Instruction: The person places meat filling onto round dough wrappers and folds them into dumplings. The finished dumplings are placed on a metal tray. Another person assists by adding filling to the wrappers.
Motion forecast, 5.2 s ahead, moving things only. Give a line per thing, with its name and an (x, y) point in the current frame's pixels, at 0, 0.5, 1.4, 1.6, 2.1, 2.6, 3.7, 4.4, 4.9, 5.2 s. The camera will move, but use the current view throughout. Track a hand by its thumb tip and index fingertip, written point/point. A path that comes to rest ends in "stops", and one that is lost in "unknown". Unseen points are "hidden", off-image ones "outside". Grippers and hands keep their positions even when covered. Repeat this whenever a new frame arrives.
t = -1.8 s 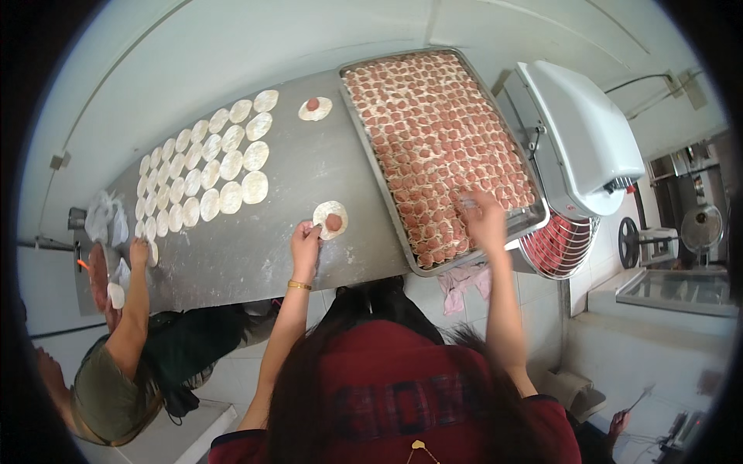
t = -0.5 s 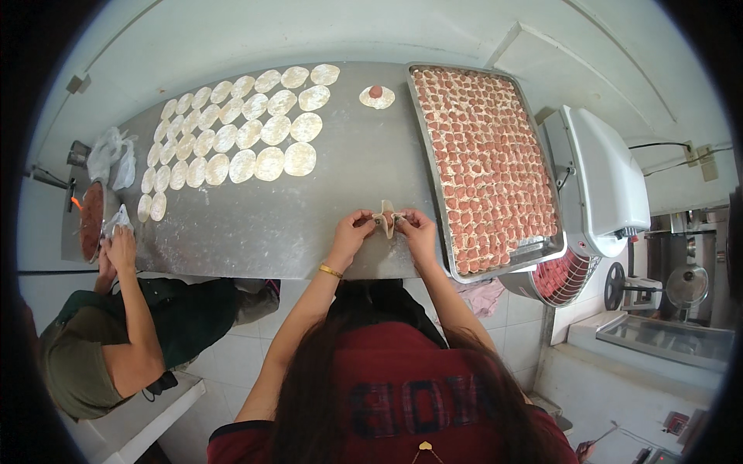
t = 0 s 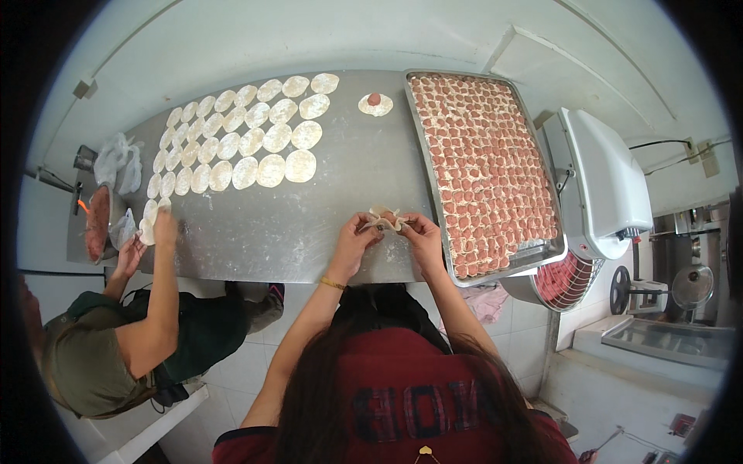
meat dumpling in round wrapper: (385, 219) (390, 242) (390, 254) (392, 256) (390, 256) (383, 255) (514, 248) (516, 247) (514, 252) (508, 259)
left hand: (377, 227)/(374, 219) (380, 249)/(378, 242) (389, 261)/(388, 247) (391, 265)/(390, 252) (390, 262)/(387, 251) (380, 257)/(381, 250) (362, 245)/(366, 239) (361, 245)/(366, 238) (355, 174)/(354, 168) (361, 115)/(347, 116)
right hand: (399, 227)/(399, 217) (402, 249)/(402, 235) (402, 258)/(398, 250) (405, 257)/(400, 249) (405, 260)/(396, 253) (400, 262)/(392, 253) (517, 252)/(517, 245) (515, 254)/(518, 256) (515, 258)/(512, 258) (525, 266)/(521, 256)

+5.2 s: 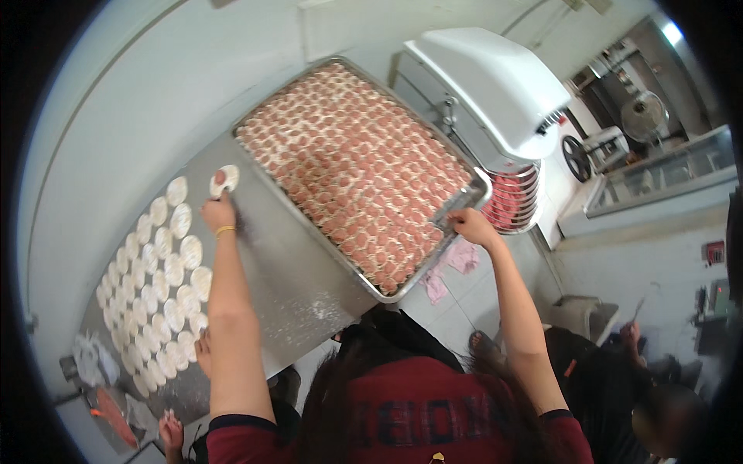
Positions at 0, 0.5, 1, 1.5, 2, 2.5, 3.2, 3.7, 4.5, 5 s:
meat dumpling in round wrapper: (224, 180) (224, 190) (225, 203) (246, 250) (300, 332) (309, 328) (319, 323) (307, 317) stops
left hand: (224, 192)/(216, 200) (213, 197)/(215, 200) (213, 205)/(216, 203) (236, 248)/(243, 234) (286, 310)/(291, 303) (297, 321)/(292, 313) (314, 318)/(315, 306) (304, 309)/(306, 301) (313, 315)/(309, 308) (309, 317)/(301, 305)
right hand: (458, 226)/(449, 217) (433, 236)/(433, 231) (438, 231)/(438, 226) (400, 229)/(393, 215) (296, 295)/(294, 297) (312, 300)/(314, 301) (334, 304)/(329, 297) (330, 303)/(323, 291) stops

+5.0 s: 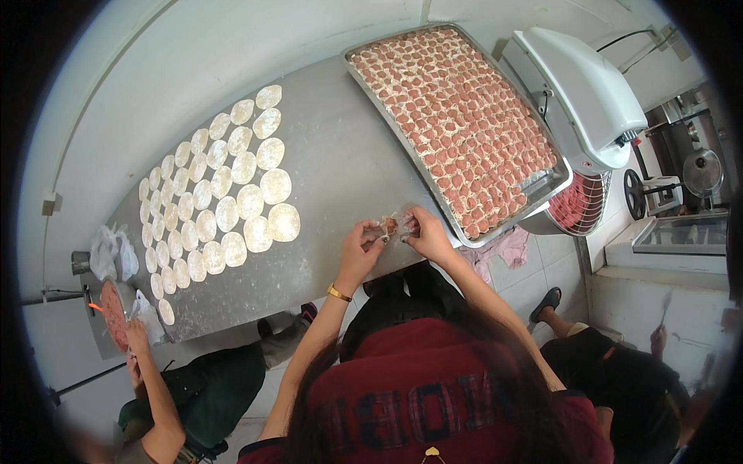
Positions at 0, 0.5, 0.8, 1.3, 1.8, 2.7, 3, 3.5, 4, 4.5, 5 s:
right hand: (407, 235)/(405, 216) (406, 230)/(398, 219) (404, 225)/(396, 217) (400, 225)/(395, 219) (407, 240)/(405, 224) (395, 238)/(390, 224) (386, 234)/(386, 227) (403, 231)/(394, 221) (404, 233)/(393, 222) (404, 232)/(392, 223) (400, 239)/(386, 224)

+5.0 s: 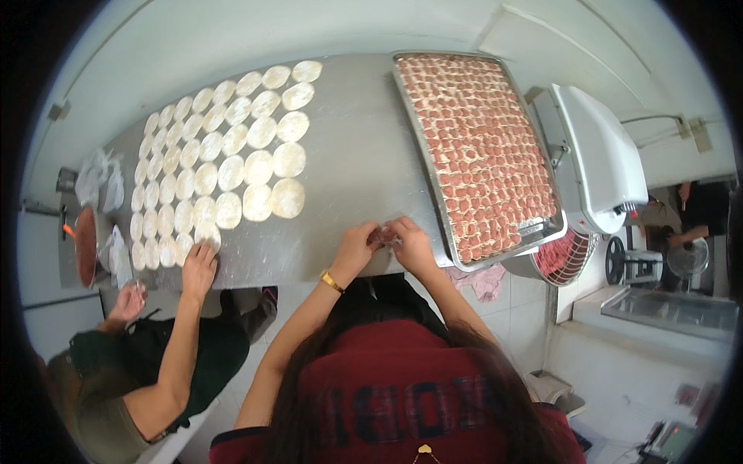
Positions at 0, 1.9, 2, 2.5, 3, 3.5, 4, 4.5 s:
meat dumpling in round wrapper: (387, 235) (537, 225) (544, 218) (409, 176) (346, 203) (349, 201) (347, 202) (338, 207)
left hand: (377, 241)/(377, 230) (322, 160)/(324, 157) (293, 137)/(292, 133) (243, 173)/(243, 163) (336, 210)/(339, 192) (340, 208)/(339, 194) (345, 209)/(342, 200) (331, 213)/(331, 205)
right hand: (394, 245)/(385, 227) (536, 229)/(540, 219) (539, 219)/(545, 207) (408, 184)/(406, 164) (358, 207)/(351, 189) (360, 202)/(352, 189) (356, 202)/(348, 193) (350, 208)/(339, 196)

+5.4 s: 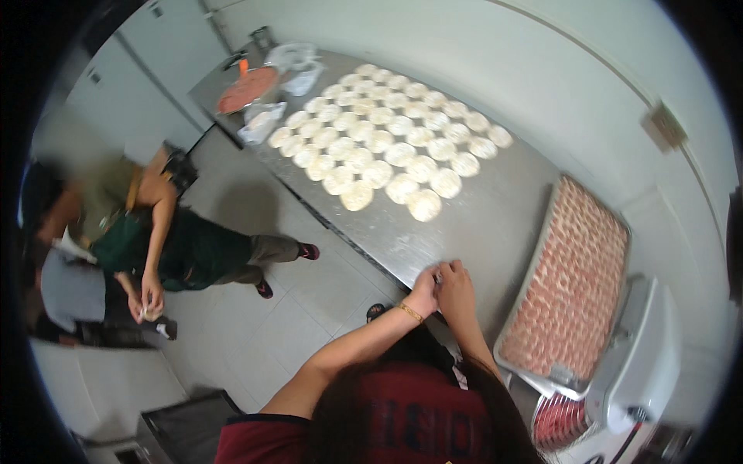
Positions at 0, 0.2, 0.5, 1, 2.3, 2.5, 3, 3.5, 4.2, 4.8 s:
meat dumpling in round wrapper: (439, 278) (454, 279) (549, 349) (555, 368) (550, 365) (549, 362) (547, 359) hidden hidden hidden
left hand: (437, 264)/(448, 264) (446, 266)/(456, 271) (432, 263)/(437, 263) (428, 277)/(434, 271) (428, 273)/(433, 267) stops
right hand: (441, 280)/(441, 272) (463, 289)/(467, 278) (543, 354)/(555, 343) (553, 372)/(559, 366) (553, 361)/(549, 360) (548, 361)/(548, 360) (549, 356)/(546, 357) (569, 383)/(570, 380) (561, 379)/(562, 369) (557, 373)/(561, 365)

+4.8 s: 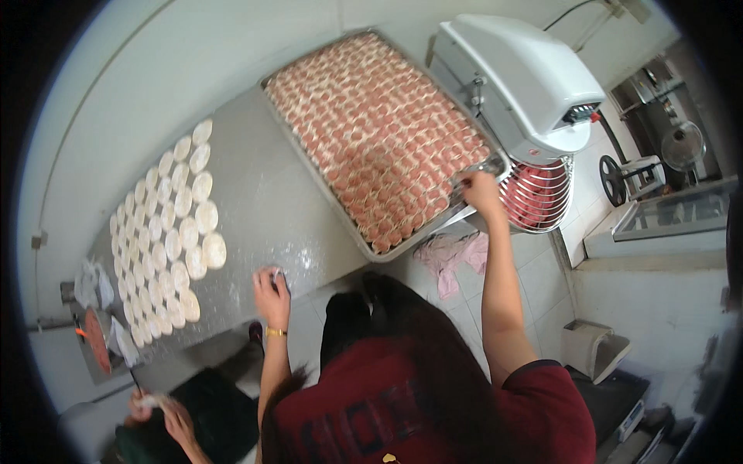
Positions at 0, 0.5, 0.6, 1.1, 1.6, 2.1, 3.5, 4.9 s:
left hand: (277, 276)/(273, 270) (280, 278)/(273, 272) (281, 280)/(273, 273) (288, 275)/(278, 267) (268, 291)/(257, 285) (260, 278)/(249, 276) stops
right hand: (465, 186)/(459, 175) (481, 174)/(486, 159) (481, 174)/(487, 159) (336, 221)/(319, 205) (301, 235)/(290, 213) (299, 239)/(289, 219) (236, 124)/(247, 86) (297, 225)/(287, 199)

